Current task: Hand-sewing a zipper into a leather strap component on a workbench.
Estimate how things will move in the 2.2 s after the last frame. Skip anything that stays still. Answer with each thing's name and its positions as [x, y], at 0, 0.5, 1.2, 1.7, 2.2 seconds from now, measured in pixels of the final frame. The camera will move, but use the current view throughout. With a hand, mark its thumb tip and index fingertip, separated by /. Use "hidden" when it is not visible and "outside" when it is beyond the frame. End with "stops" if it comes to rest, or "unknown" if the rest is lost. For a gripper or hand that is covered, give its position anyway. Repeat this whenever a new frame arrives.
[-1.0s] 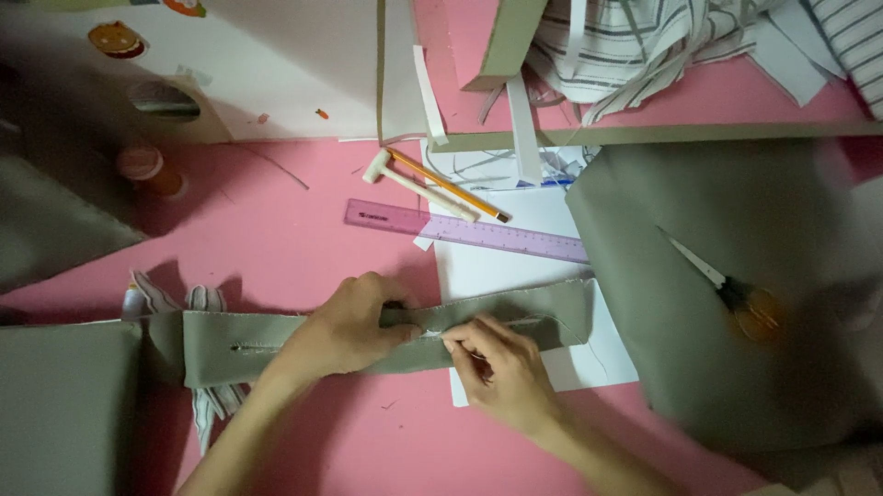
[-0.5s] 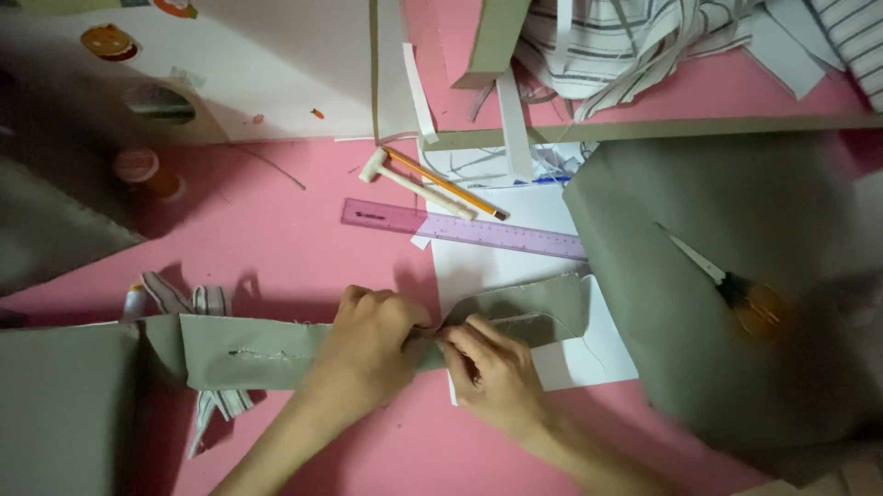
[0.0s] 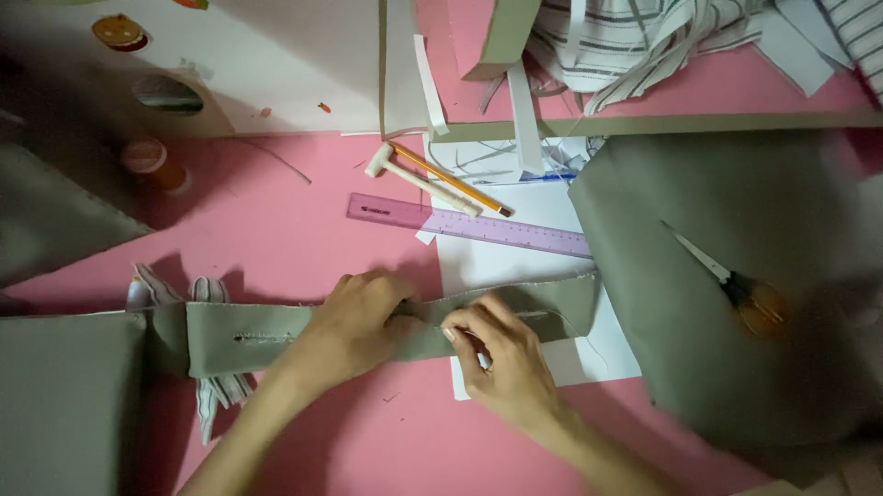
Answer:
grey-green leather strap with zipper slit: [397, 329] [399, 329] [397, 328] [395, 346] [392, 353]
left hand: [403, 323]/[393, 326] [398, 327]/[418, 340] [416, 321]/[390, 329] [413, 344]/[415, 348] [419, 353]/[401, 369]
right hand: [455, 328]/[451, 338] [474, 333]/[452, 337] [453, 350]/[466, 363] [448, 348]/[444, 353] [437, 333]/[434, 337]

